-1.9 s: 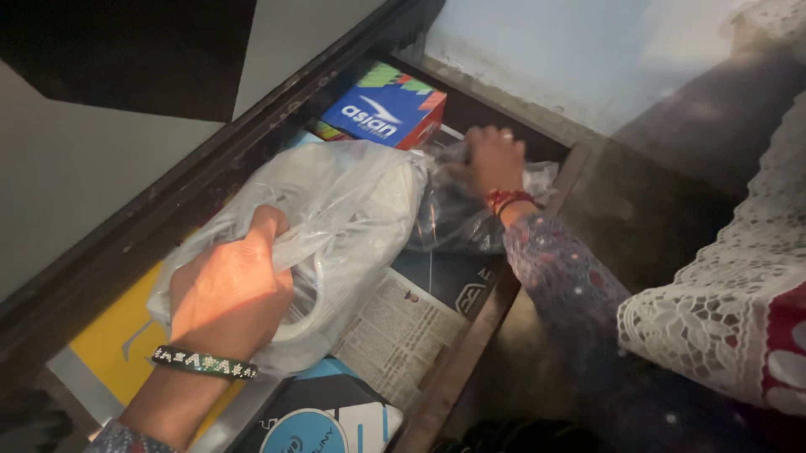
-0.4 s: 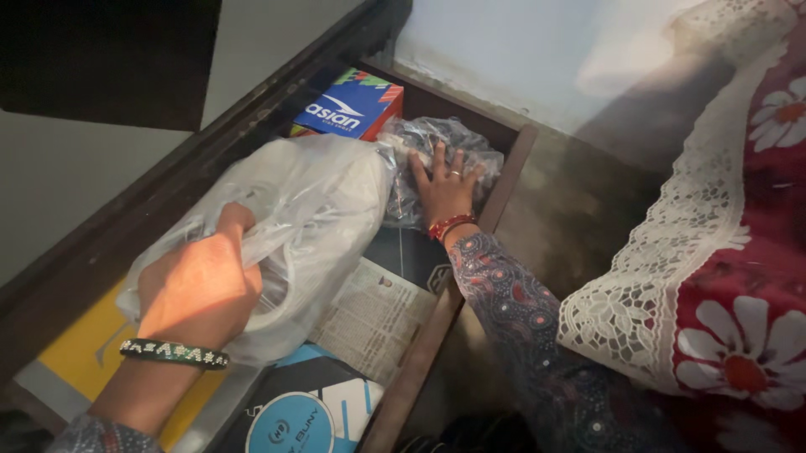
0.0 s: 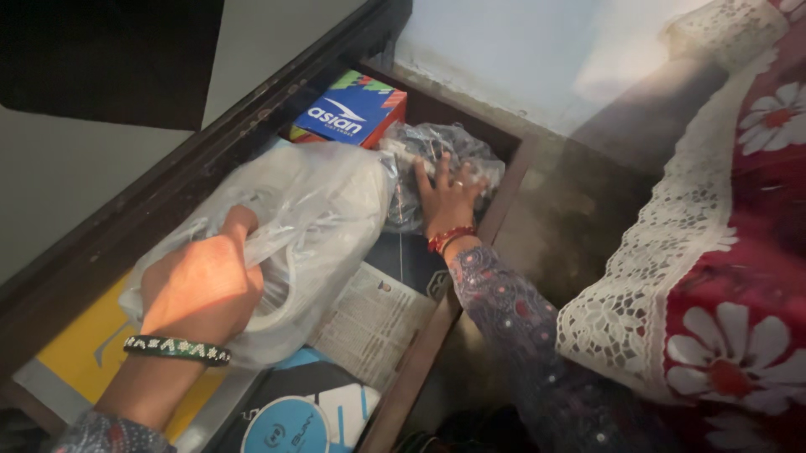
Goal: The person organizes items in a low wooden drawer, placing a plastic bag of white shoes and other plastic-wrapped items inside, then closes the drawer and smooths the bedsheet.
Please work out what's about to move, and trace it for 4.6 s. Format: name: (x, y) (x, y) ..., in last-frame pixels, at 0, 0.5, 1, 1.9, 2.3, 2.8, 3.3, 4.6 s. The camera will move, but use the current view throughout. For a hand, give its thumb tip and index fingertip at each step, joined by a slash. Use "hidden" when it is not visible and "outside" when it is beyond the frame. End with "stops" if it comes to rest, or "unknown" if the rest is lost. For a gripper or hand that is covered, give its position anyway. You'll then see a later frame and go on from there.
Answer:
plastic bag of white shoes: (277, 245) (241, 285) (224, 278) (225, 277) (228, 277) (228, 281) stops
clear plastic bag of dark shoes: (437, 176) (436, 199) (441, 197) (444, 202) (437, 196) (431, 203) (434, 190) (422, 179)
left hand: (249, 259)/(250, 226) (182, 299)/(187, 284) (186, 312)/(193, 281) (194, 307)/(198, 275) (193, 303)/(197, 273) (191, 309)/(196, 270) (190, 307)/(196, 269) (196, 311)/(195, 269)
right hand: (434, 202)/(421, 159) (402, 257)/(425, 179) (381, 164)/(385, 141) (349, 175)/(376, 164) (383, 160)/(423, 121) (437, 190)/(470, 158) (447, 180)/(457, 156) (437, 177)/(416, 154)

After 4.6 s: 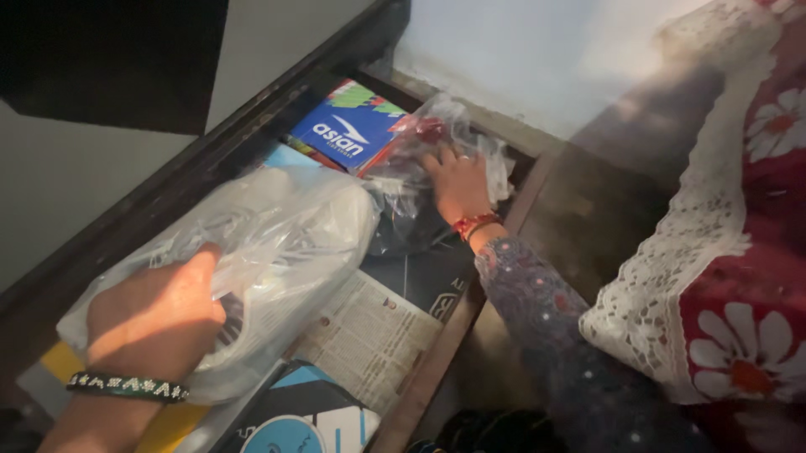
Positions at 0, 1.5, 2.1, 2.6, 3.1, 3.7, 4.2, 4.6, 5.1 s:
plastic bag of white shoes: (242, 274) (234, 284) (185, 329) (244, 254) stops
clear plastic bag of dark shoes: (428, 180) (424, 189) (424, 189) (427, 181) (403, 211) (413, 202) (415, 204) (418, 197) (434, 190)
left hand: (208, 304)/(208, 263) (163, 291)/(170, 257) (149, 299)/(158, 258) (398, 207)/(382, 163) (373, 219)/(352, 214) (389, 222)/(378, 189) (412, 162)/(404, 142) (425, 218)/(427, 211) (422, 243)/(436, 196)
right hand: (443, 178)/(422, 156) (385, 338)/(380, 279) (385, 243)/(421, 213) (427, 239)/(427, 238) (425, 233)/(447, 246) (412, 257)/(442, 242) (422, 242)/(433, 248) (425, 240)/(434, 248) (461, 242)/(429, 242)

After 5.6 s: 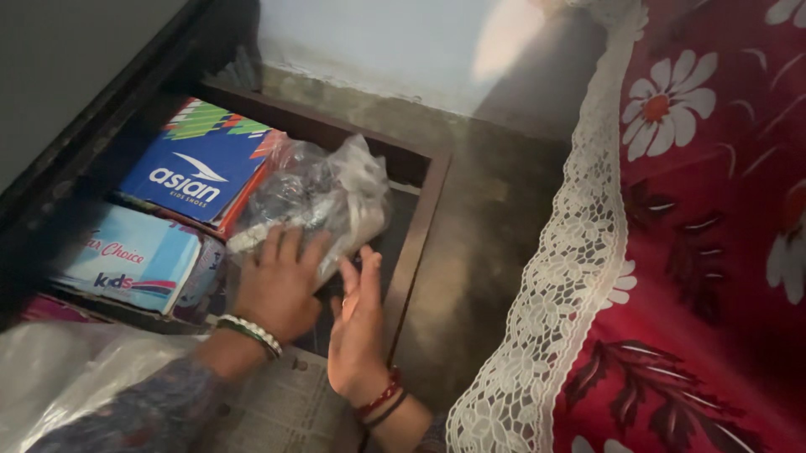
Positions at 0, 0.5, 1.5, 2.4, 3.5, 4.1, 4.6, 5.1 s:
clear plastic bag of dark shoes: (315, 205) (344, 191) (350, 210) (346, 233) (356, 211) (344, 196) (347, 190) (351, 185)
left hand: (311, 300)/(324, 231) (284, 212)/(318, 176) (334, 269)/(344, 227) (331, 216)/(318, 191) (338, 211)/(349, 167) (299, 254)/(317, 223) (328, 240)/(335, 209) (312, 212)/(331, 189)
right hand: (381, 263)/(365, 249) (360, 267)/(364, 249) (357, 267)/(340, 266) (345, 270)/(331, 268) (371, 258)/(350, 252) (374, 244)/(368, 225) (297, 281)/(329, 234) (310, 277)/(335, 232)

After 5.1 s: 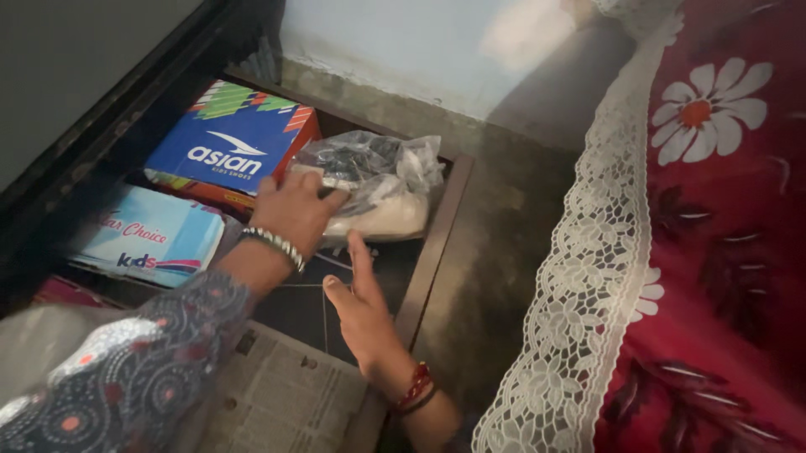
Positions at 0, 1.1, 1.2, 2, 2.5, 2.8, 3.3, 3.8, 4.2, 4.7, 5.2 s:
plastic bag of white shoes: (44, 346) (44, 346) (44, 346) (63, 418) (72, 420) (223, 368) (275, 347) (288, 342) (255, 354) (272, 322) (284, 339)
left hand: (328, 212)/(347, 189) (273, 298)/(305, 230) (246, 319)/(259, 245) outside outside/(2, 438) (154, 409)/(159, 373) (251, 335)/(251, 320) (226, 401)/(251, 317) (214, 334)/(261, 287) (248, 260)/(245, 242) (249, 297)/(260, 297)
right hand: (328, 278)/(351, 233) (305, 287)/(324, 233) (304, 289)/(320, 239) outside/(212, 380) outside/(239, 402) (267, 434)/(322, 336) (300, 394)/(381, 303) (318, 375)/(385, 302) (329, 390)/(388, 310) (326, 373)/(370, 303) (366, 264)/(376, 224)

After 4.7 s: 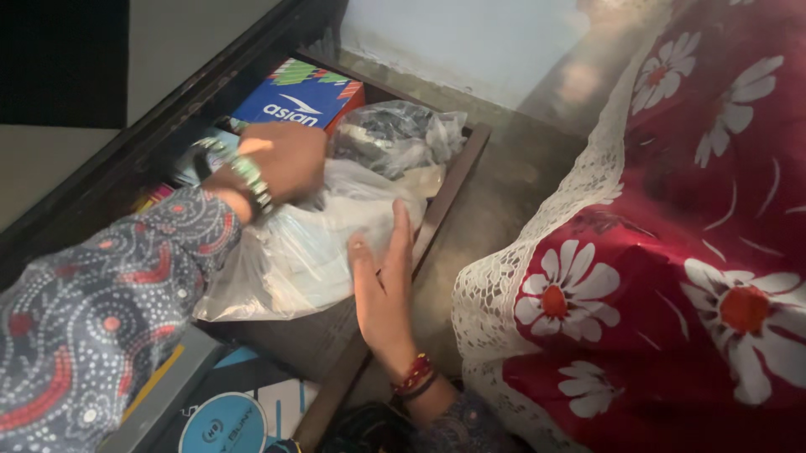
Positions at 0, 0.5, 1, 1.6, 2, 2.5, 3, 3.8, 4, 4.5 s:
plastic bag of white shoes: (312, 245) (309, 257) (290, 256) (272, 225) (280, 239) (286, 220) (297, 231) (307, 241) (305, 249) (325, 254)
clear plastic bag of dark shoes: (394, 142) (394, 142) (382, 144) (413, 129) (387, 126) (381, 129) (373, 129) (378, 137) stops
left hand: (307, 172)/(305, 162) (307, 191)/(313, 197) (288, 199)/(292, 204) (228, 194)/(243, 193) (229, 212)/(255, 202) (252, 206)/(259, 203) (305, 199)/(300, 203) (359, 276)/(351, 228) (366, 300)/(355, 249) (354, 303)/(356, 253)
right hand: (356, 246)/(394, 206) (394, 195)/(405, 166) (406, 192)/(378, 158) (380, 180)/(377, 146) (382, 164)/(385, 130) (380, 168)/(398, 133) (385, 164)/(394, 132) (366, 198)/(367, 158) (358, 232)/(365, 202) (378, 197)/(399, 144)

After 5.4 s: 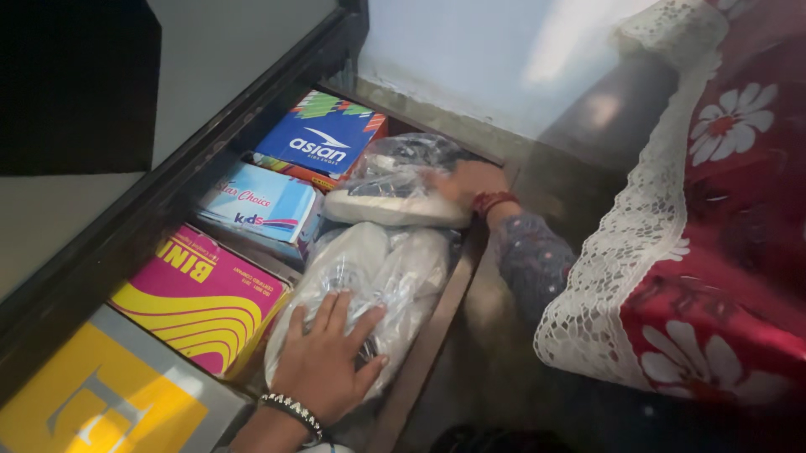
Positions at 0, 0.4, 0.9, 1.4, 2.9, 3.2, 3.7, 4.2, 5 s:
right hand: (422, 173)/(458, 182) (434, 164)/(447, 150) (405, 166)/(419, 145) (424, 180)/(441, 153) (413, 280)/(430, 242) (389, 289)/(394, 249) (355, 178)/(357, 176) (347, 173)/(350, 176) (338, 177)/(344, 186)

